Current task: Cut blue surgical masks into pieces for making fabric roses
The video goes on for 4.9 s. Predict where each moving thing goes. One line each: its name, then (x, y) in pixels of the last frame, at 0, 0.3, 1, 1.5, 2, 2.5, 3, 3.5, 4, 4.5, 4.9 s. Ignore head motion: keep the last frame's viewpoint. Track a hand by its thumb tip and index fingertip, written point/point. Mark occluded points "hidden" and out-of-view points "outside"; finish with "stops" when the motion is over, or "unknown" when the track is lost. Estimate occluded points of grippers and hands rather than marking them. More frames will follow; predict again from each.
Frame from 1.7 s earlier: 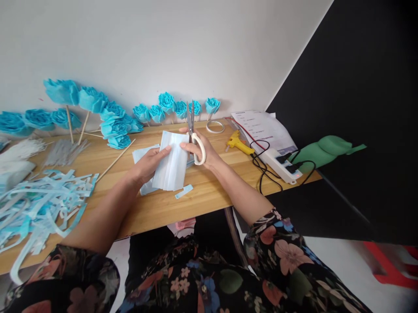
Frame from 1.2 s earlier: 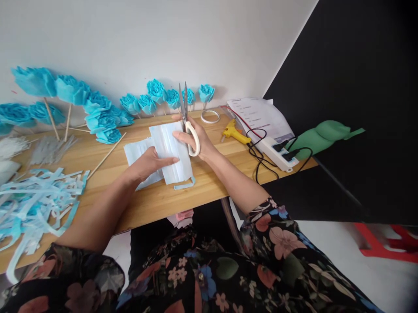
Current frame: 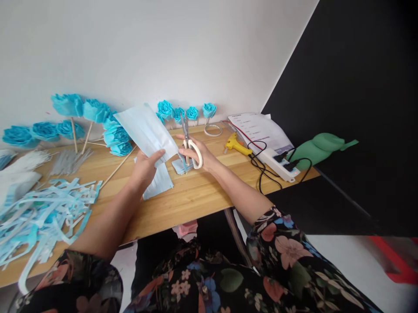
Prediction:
white-handled scissors: (189, 144) (189, 144) (189, 141) (179, 156) stops
light blue pleated surgical mask: (147, 133) (145, 133) (140, 134) (114, 127) (127, 129) stops
left hand: (166, 149)/(162, 140) (164, 146)/(161, 140) (162, 147)/(157, 139) (142, 139)/(134, 130) (153, 145)/(151, 141) (157, 143)/(154, 141) stops
right hand: (178, 152)/(175, 138) (179, 153)/(175, 138) (178, 146)/(180, 135) (171, 155)/(174, 168) (171, 157)/(165, 159) (169, 159)/(167, 163) (170, 158)/(165, 157) stops

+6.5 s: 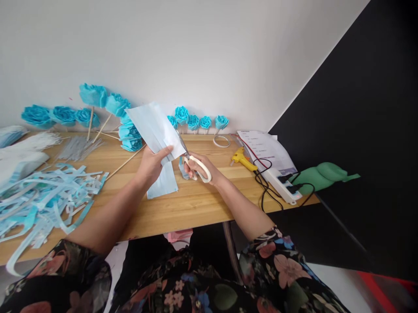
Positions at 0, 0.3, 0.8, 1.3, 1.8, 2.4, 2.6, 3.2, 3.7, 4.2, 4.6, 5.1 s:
light blue pleated surgical mask: (156, 131) (157, 132) (157, 131) (156, 129) (154, 127) (157, 131) (157, 131) (157, 131) (154, 132) (158, 135) (163, 137) (165, 138)

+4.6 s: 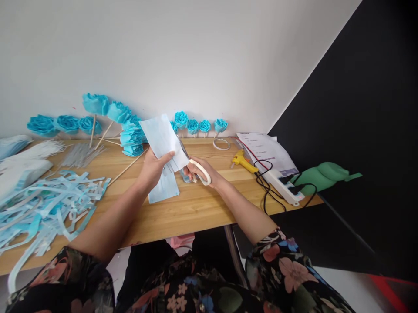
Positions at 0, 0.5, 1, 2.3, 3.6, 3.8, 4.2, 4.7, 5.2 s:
light blue pleated surgical mask: (164, 143) (165, 143) (165, 143) (164, 144) (171, 150) (171, 150) (170, 150) (170, 149) (173, 156)
left hand: (176, 151)/(168, 140) (177, 152)/(167, 142) (176, 152)/(167, 141) (176, 151)/(167, 142) (177, 152)/(170, 143) (178, 152)/(170, 143) (178, 152)/(171, 143) (176, 150)/(171, 143) (176, 151)/(174, 151)

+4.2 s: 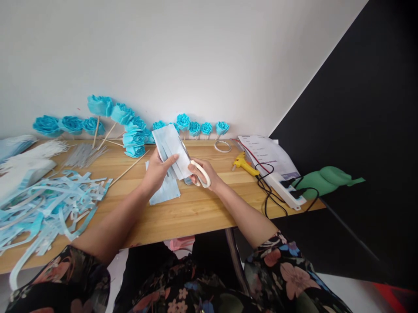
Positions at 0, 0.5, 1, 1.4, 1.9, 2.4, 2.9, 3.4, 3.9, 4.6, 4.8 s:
white-handled scissors: (193, 163) (192, 163) (193, 163) (194, 162) (193, 163) (193, 162) (194, 162) (195, 161) (195, 161) (197, 158) (198, 156)
light blue pleated surgical mask: (172, 151) (171, 151) (175, 158) (175, 157) (176, 158) (174, 157) (178, 162) (178, 162) (178, 163) (177, 163) (179, 168)
left hand: (179, 154)/(172, 144) (177, 152)/(172, 145) (178, 152)/(175, 152) (179, 154)/(177, 153) (180, 154)/(177, 153) (176, 150)/(173, 149) (182, 156)/(179, 152) (182, 155)/(180, 154) (180, 154)/(179, 154) (179, 154)/(178, 155) (183, 159)/(181, 160)
right hand: (185, 166)/(189, 170) (183, 167)/(190, 171) (188, 165)/(188, 170) (188, 164)/(190, 170) (186, 165)/(190, 171) (186, 165)/(189, 170) (188, 163)/(188, 166) (187, 164)/(189, 167) (187, 164)/(192, 169) (193, 159)/(192, 169) (194, 158)/(191, 166)

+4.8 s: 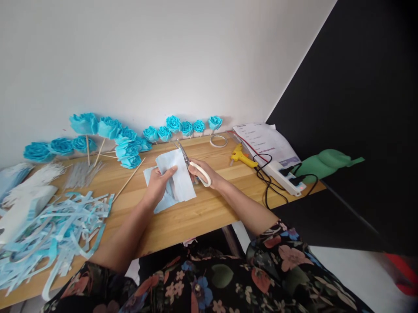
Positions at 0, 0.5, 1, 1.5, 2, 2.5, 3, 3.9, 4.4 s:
white-handled scissors: (191, 164) (193, 163) (197, 159) (196, 174) (208, 159) (216, 159) stops
light blue pleated surgical mask: (176, 175) (176, 175) (169, 168) (137, 150) (153, 156) (167, 163) (173, 168) (177, 163) (176, 165)
left hand: (178, 167)/(177, 166) (179, 167)/(177, 167) (165, 164)/(168, 156) (131, 146)/(138, 149) (151, 155)/(150, 144) (163, 161)/(164, 151) (163, 158)/(165, 161) (167, 159)/(167, 168) (159, 155)/(162, 165)
right hand: (188, 167)/(188, 172) (186, 165)/(190, 172) (196, 154)/(191, 165) (190, 181)/(182, 171) (209, 161)/(209, 157) (174, 161)/(177, 163) (183, 159)/(189, 166) (188, 155)/(195, 166) (196, 149)/(198, 162)

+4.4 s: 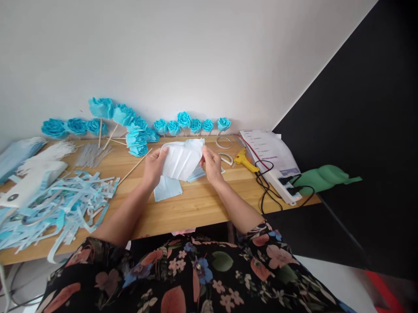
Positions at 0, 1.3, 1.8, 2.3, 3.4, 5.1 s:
light blue pleated surgical mask: (182, 159) (189, 154) (188, 153) (190, 151) (190, 142) (154, 166)
narrow blue mask edge strip: hidden hidden hidden (185, 169) (188, 167) (190, 200)
left hand: (169, 147)/(169, 157) (172, 152)/(176, 153) (162, 145)/(173, 155) (167, 149)/(170, 159) (169, 162)/(183, 156) (174, 163)/(176, 164)
right hand: (204, 146)/(203, 159) (212, 142)/(215, 154) (213, 142)/(213, 153) (214, 141)/(213, 152) (210, 142)/(204, 145) (196, 196)/(193, 192)

